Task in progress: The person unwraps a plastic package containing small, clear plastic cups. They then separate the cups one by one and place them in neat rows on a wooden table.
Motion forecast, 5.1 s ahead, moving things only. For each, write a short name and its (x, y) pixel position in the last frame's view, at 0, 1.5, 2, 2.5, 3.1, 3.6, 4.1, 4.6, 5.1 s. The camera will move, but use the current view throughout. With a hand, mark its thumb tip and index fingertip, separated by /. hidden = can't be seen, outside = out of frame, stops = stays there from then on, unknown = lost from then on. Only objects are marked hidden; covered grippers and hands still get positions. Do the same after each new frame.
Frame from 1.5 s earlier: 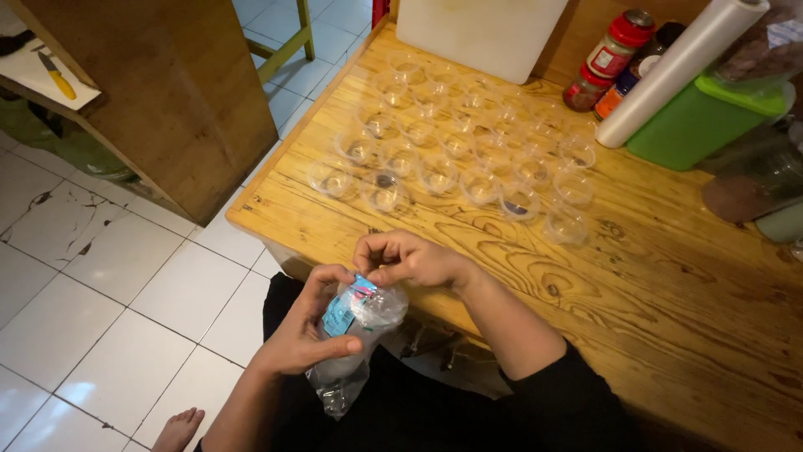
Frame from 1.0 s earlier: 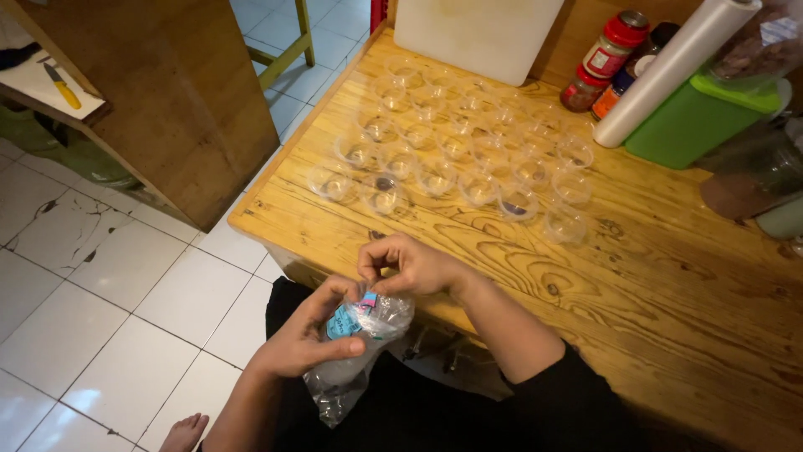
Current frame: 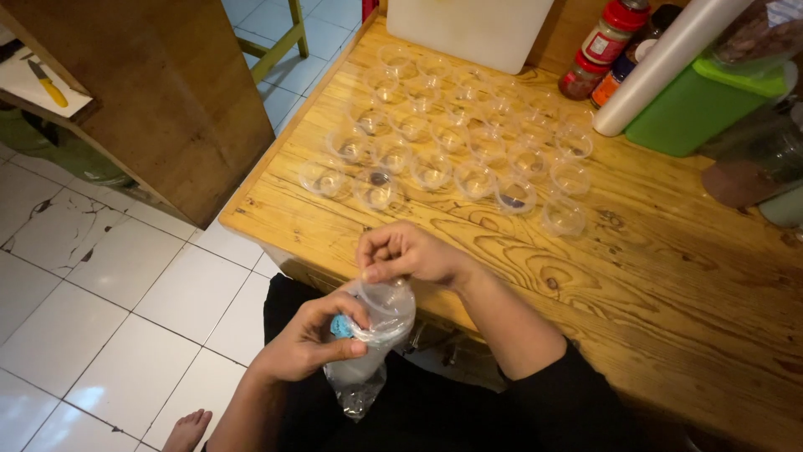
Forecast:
clear plastic wrapper with blue label: (359, 349) (351, 342) (377, 363) (381, 378) (389, 376) (389, 374) (392, 368) (386, 366) (364, 358)
stack of clear plastic cups: (368, 335) (362, 334) (388, 358) (395, 370) (409, 372) (408, 368) (408, 366) (401, 363) (373, 348)
small clear plastic cup: (385, 301) (418, 208) stops
small clear plastic cup: hidden hidden hidden hidden hidden hidden (438, 358) (435, 345) (469, 232)
left hand: (365, 348)/(366, 330) (357, 357)/(356, 300) (394, 374)/(389, 275) (403, 380)/(404, 286) (407, 373)/(433, 325) (402, 369)/(393, 336) (399, 369)/(402, 338) (391, 364)/(400, 335) (369, 351)/(369, 323)
right hand: (366, 280)/(367, 277) (391, 284)/(392, 283) (392, 334)/(401, 340) (409, 344)/(403, 326) (428, 326)/(439, 310) (426, 330)/(421, 319) (421, 332)/(424, 323) (430, 325)/(441, 317) (476, 240)/(484, 231)

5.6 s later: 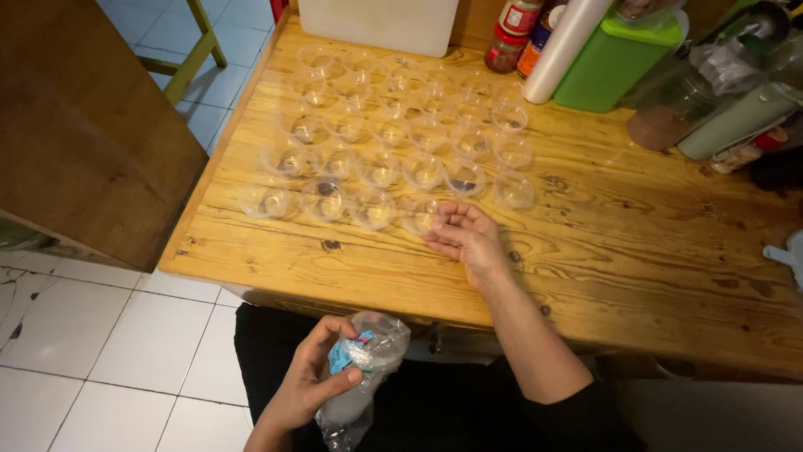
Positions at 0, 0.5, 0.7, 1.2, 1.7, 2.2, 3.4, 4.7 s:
clear plastic wrapper with blue label: (356, 375) (368, 374) (374, 376) (370, 378) (371, 390) (385, 392) (366, 385) (392, 370)
stack of clear plastic cups: (364, 363) (377, 362) (383, 365) (378, 365) (381, 383) (393, 387) (378, 378) (403, 366)
small clear plastic cup: (513, 192) (513, 192) (513, 192) (513, 192) (513, 192) (513, 192) (513, 192) (547, 196)
left hand: (361, 367)/(354, 341) (375, 368)/(370, 338) (382, 369)/(378, 342) (377, 370)/(372, 344) (391, 390)/(381, 321) (405, 394)/(385, 302) (369, 391)/(377, 353) (401, 387)/(400, 316)
right hand: (434, 226)/(440, 211) (435, 250)/(449, 234) (428, 242)/(451, 205) (418, 234)/(438, 204) (390, 360)/(385, 365) (398, 358)/(383, 346) (479, 222)/(481, 210) (536, 206)/(541, 200)

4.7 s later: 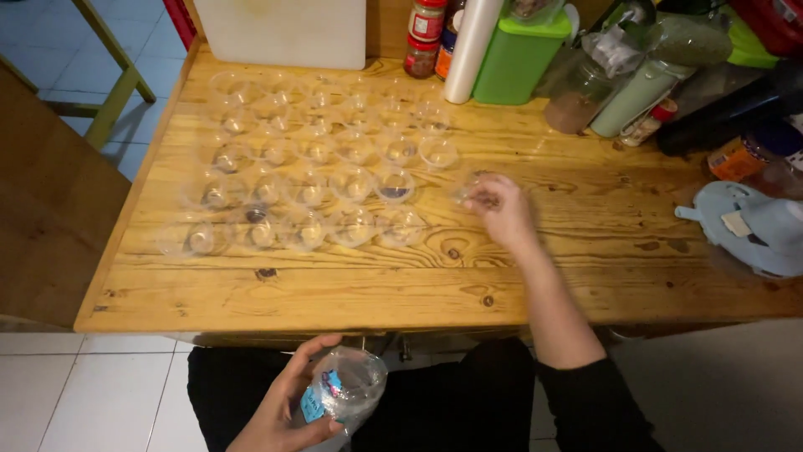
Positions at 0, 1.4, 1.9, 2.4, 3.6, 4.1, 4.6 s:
clear plastic wrapper with blue label: (336, 395) (336, 388) (333, 391) (335, 414) (369, 397) (371, 385) (365, 387)
stack of clear plastic cups: (348, 389) (349, 372) (343, 376) (351, 399) (376, 379) (375, 372) (369, 375)
small clear plastic cup: (474, 193) (442, 190) stops
small clear plastic cup: hidden hidden hidden hidden (397, 354) (453, 239) (450, 233)
left hand: (345, 411)/(341, 338) (352, 413)/(338, 316) (363, 408)/(341, 294) (353, 423)/(364, 334) (378, 404)/(395, 404) (368, 389)/(378, 369) (363, 391)/(371, 372)
right hand: (466, 204)/(470, 198) (377, 343)/(375, 335) (361, 351)/(343, 354) (370, 361)/(376, 368) (389, 320)/(379, 316) (462, 236)/(465, 221) (420, 255)/(423, 235)

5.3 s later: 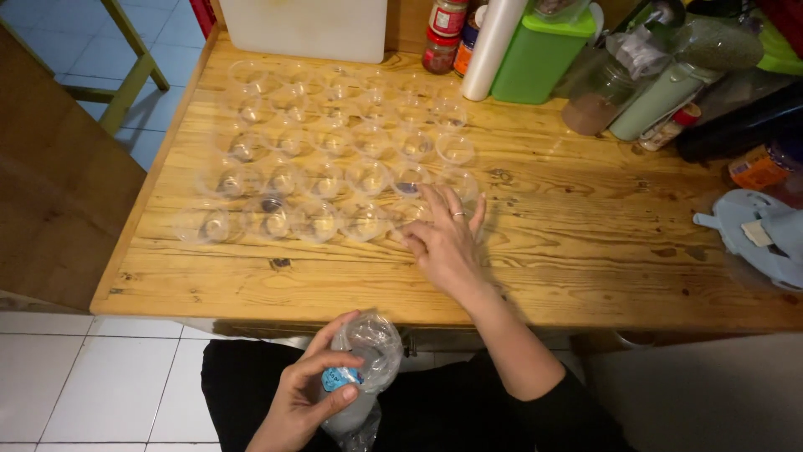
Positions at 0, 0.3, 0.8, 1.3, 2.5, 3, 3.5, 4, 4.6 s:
clear plastic wrapper with blue label: (355, 379) (360, 380) (380, 378) (383, 323) (400, 311) (397, 317) (396, 316) (384, 305) (394, 306)
stack of clear plastic cups: (360, 368) (365, 369) (385, 368) (385, 304) (408, 306) (403, 314) (402, 311) (393, 300) (401, 298)
left hand: (356, 385)/(365, 366) (360, 390)/(368, 369) (375, 388)/(384, 367) (390, 349)/(337, 279) (337, 307)/(338, 312) (334, 307)/(342, 319) (341, 309)/(338, 296) (326, 295)/(326, 308) (404, 314)/(363, 305)
right hand: (405, 240)/(405, 242) (417, 255)/(421, 220) (450, 246)/(474, 217) (451, 371)/(438, 255) (433, 299)/(428, 275) (419, 296)/(409, 280) (416, 296)/(415, 273) (413, 320)/(419, 273) (422, 315)/(413, 284)

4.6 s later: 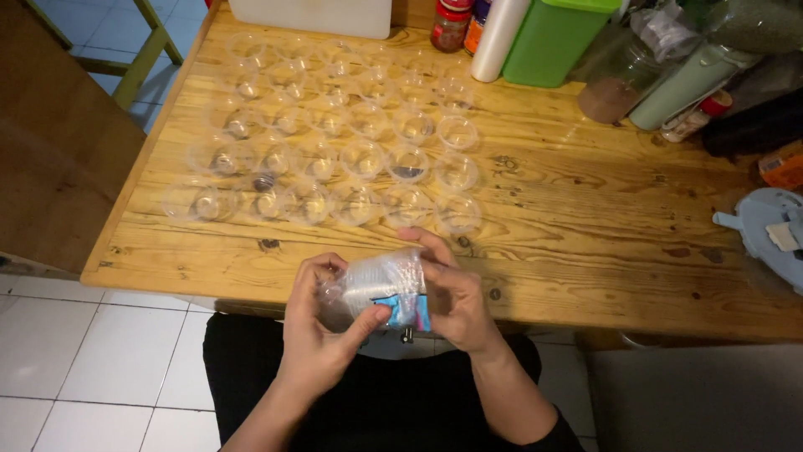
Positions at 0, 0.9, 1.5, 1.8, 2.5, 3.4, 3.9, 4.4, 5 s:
clear plastic wrapper with blue label: (374, 295) (364, 297) (368, 302) (364, 291) (327, 294) (329, 359) (350, 363) (343, 365) (275, 422)
stack of clear plastic cups: (381, 288) (378, 296) (385, 306) (384, 303) (376, 310) (390, 303) (379, 300) (378, 318) (318, 360)
left hand: (384, 305)/(342, 292) (296, 289)/(310, 272) (324, 321)/(318, 306) (313, 268)/(309, 276) (310, 269)/(324, 292) (366, 359)/(350, 250) (382, 337)/(362, 268) (368, 349)/(370, 285) (276, 394)/(316, 319)
right hand: (402, 307)/(394, 273) (400, 282)/(406, 262) (404, 301)/(410, 264) (402, 286)/(403, 257) (364, 313)/(368, 270) (396, 289)/(386, 272) (391, 268)/(393, 250) (397, 291)/(407, 285) (335, 265)/(337, 252)

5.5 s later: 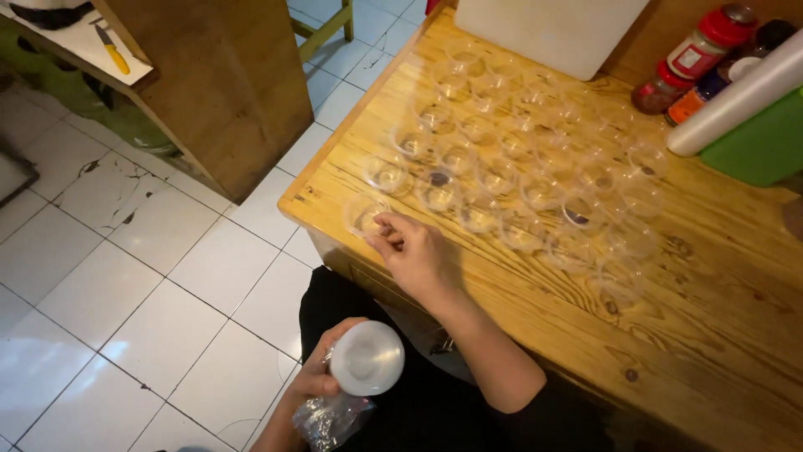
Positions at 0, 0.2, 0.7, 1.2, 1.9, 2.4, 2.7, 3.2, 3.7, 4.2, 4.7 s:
clear plastic wrapper with blue label: (333, 418) (332, 414) (343, 398) (348, 401) (350, 397) (345, 401) (346, 401) (343, 399) (348, 399) (355, 400) (354, 413)
stack of clear plastic cups: (366, 358) (366, 353) (380, 336) (391, 342) (392, 343) (395, 348) (391, 353) (387, 341) (392, 340) (403, 339) (406, 352)
small clear plastic cup: hidden hidden hidden hidden hidden (418, 349) (422, 349) (424, 237) stops
left hand: (337, 384)/(375, 323) (335, 378)/(372, 317) (355, 362)/(385, 305) (365, 368)/(389, 305) (367, 374)/(393, 313) (367, 369)/(394, 317) (366, 369)/(398, 326) (356, 366)/(394, 317) (361, 365)/(397, 316) (379, 362)/(399, 308) (398, 389)/(409, 315)
right hand: (371, 239)/(377, 226) (367, 234)/(371, 219) (379, 315)/(374, 297) (393, 311)/(399, 305) (397, 314)/(403, 315) (406, 319)/(414, 321) (412, 321)/(407, 324) (429, 255)/(435, 245) (422, 255)/(429, 243) (403, 312)/(400, 298) (413, 324)/(421, 325)

